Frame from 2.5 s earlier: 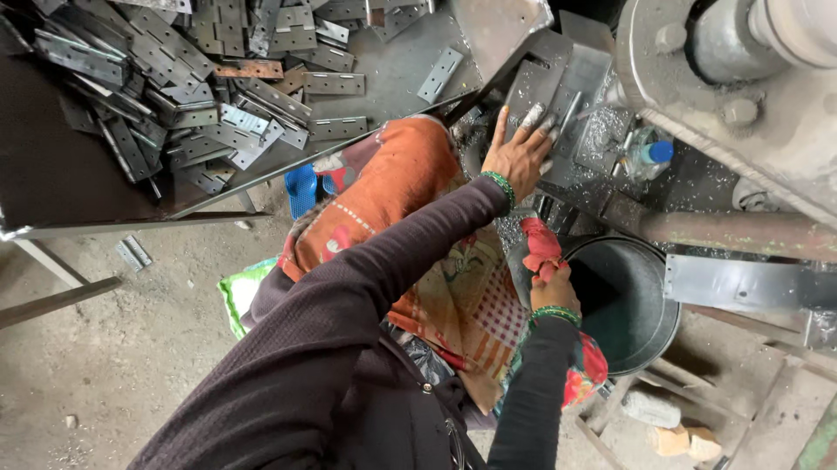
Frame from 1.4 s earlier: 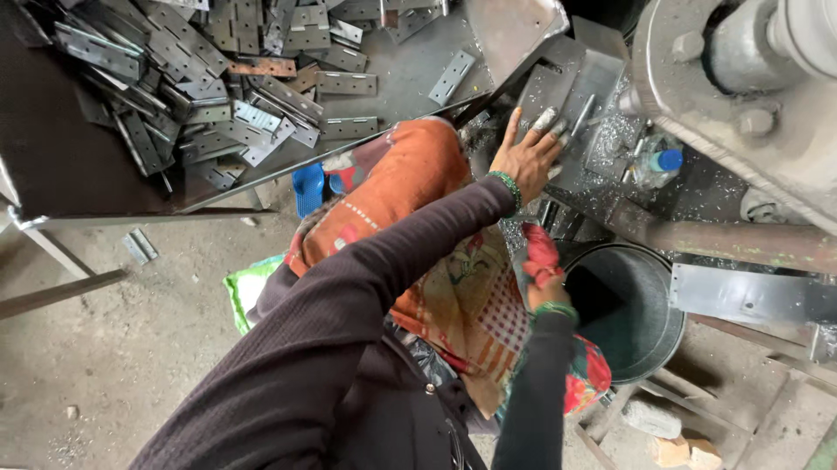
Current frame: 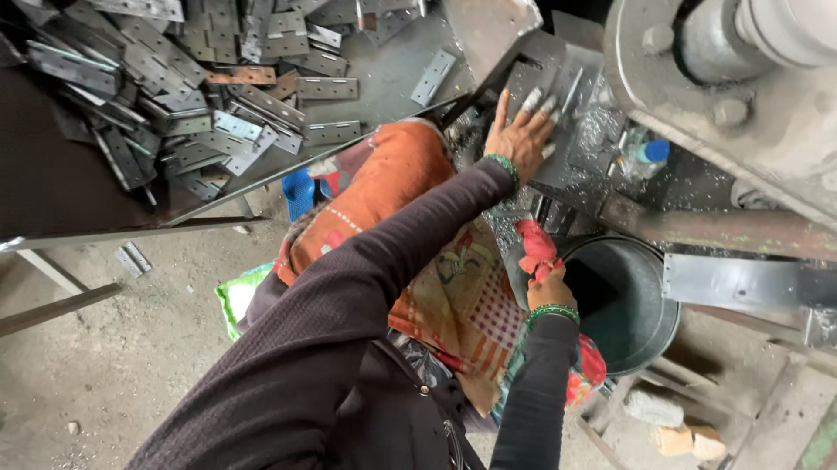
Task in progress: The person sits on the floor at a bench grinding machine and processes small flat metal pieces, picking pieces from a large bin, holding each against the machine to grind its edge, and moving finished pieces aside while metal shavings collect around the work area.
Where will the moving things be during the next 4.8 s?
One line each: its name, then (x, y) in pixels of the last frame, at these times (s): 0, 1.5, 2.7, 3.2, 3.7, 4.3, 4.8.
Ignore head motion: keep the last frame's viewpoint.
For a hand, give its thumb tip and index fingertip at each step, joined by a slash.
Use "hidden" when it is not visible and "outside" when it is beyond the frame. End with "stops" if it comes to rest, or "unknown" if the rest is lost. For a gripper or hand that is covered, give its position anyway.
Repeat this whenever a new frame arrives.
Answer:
steel hinge: (569, 97) (572, 89) (542, 152) (561, 140) (557, 128) (555, 129) (558, 123)
left hand: (552, 147)/(556, 111) (556, 143)/(560, 108) (535, 169)/(552, 158) (556, 192)/(562, 162) (544, 155)/(554, 125) (539, 166)/(547, 132) (549, 163)/(550, 131)

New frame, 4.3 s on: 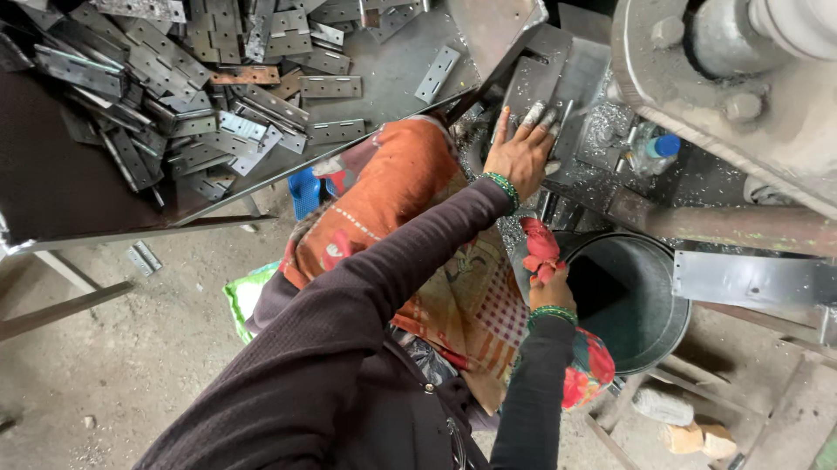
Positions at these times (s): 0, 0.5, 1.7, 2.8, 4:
steel hinge: (561, 125) (564, 119) (573, 95) (577, 80) (590, 45)
left hand: (545, 164)/(553, 128) (555, 160)/(555, 128) (552, 140)/(560, 112) (550, 138)/(561, 106) (562, 124)/(569, 88)

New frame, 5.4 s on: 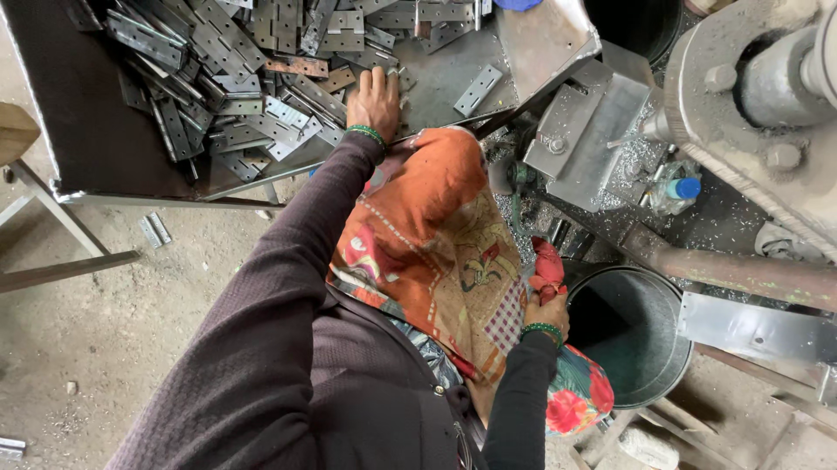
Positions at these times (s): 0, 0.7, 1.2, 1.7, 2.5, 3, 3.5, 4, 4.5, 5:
steel hinge: (391, 84) (392, 83) (393, 85) (393, 85) (392, 84) (392, 85) (392, 82) (407, 93) (387, 75) (392, 87)
left hand: (392, 97)/(389, 77) (394, 96)/(390, 82) (389, 92)/(390, 67) (393, 98)/(390, 78) (391, 97)/(388, 81) (394, 91)/(389, 78) (389, 89)/(386, 74) (397, 99)/(396, 85) (394, 80)/(387, 70) (403, 96)/(400, 95)

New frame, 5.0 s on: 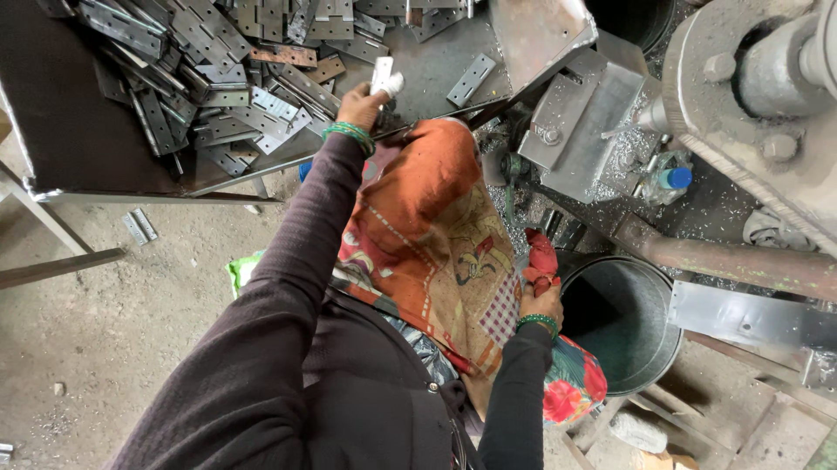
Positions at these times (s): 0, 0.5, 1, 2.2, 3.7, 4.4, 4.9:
steel hinge: (382, 76) (373, 97) (382, 88) (575, 156) (582, 145) stops
left hand: (393, 85)/(391, 84) (366, 69)/(391, 84) (385, 75)/(381, 96) (571, 194)/(574, 153) (558, 182)/(576, 154) (560, 183)/(573, 159) (557, 185)/(571, 160)

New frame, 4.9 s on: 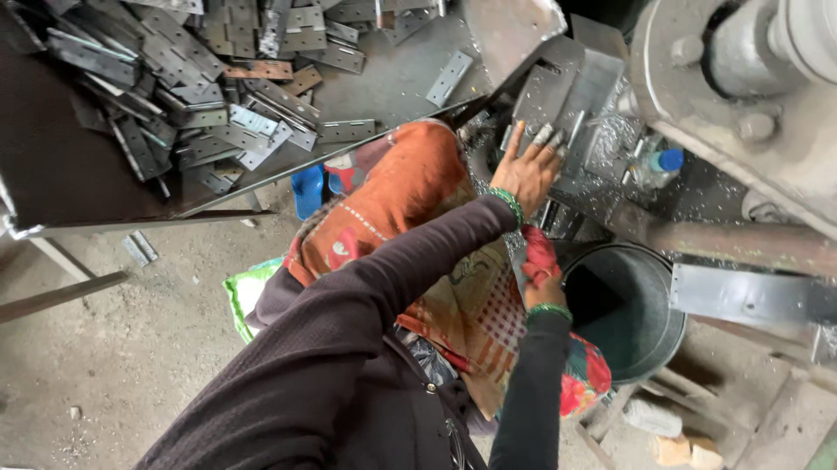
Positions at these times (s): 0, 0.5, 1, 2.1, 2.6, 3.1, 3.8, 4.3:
steel hinge: (570, 137) (565, 138) (573, 124) (572, 114) (574, 115) (572, 129) (574, 121) (580, 106)
left hand: (547, 176)/(560, 150) (544, 176)/(557, 150) (558, 167)/(566, 136) (555, 164)/(562, 132) (543, 172)/(558, 141) (545, 186)/(555, 159) (544, 170)/(555, 144) (560, 160)/(563, 130)
right hand: (526, 281)/(539, 264) (527, 281)/(559, 262) (528, 277)/(556, 263) (532, 280)/(558, 272) (538, 282)/(568, 270) (527, 275)/(558, 262) stops

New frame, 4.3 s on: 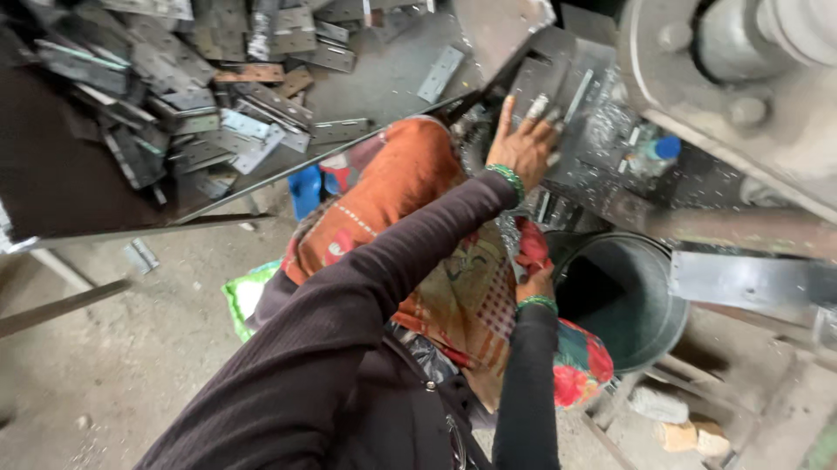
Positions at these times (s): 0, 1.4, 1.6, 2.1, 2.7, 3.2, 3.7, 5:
steel hinge: (574, 98) (559, 132) (559, 133) (563, 180) (559, 134) (560, 129) (559, 128) (566, 115)
left hand: (556, 153)/(557, 123) (536, 172)/(559, 161) (534, 160)/(566, 136) (534, 176)/(556, 169) (559, 163)/(555, 132) (540, 159)/(546, 139) (537, 160)/(548, 133) (548, 146)/(550, 129)

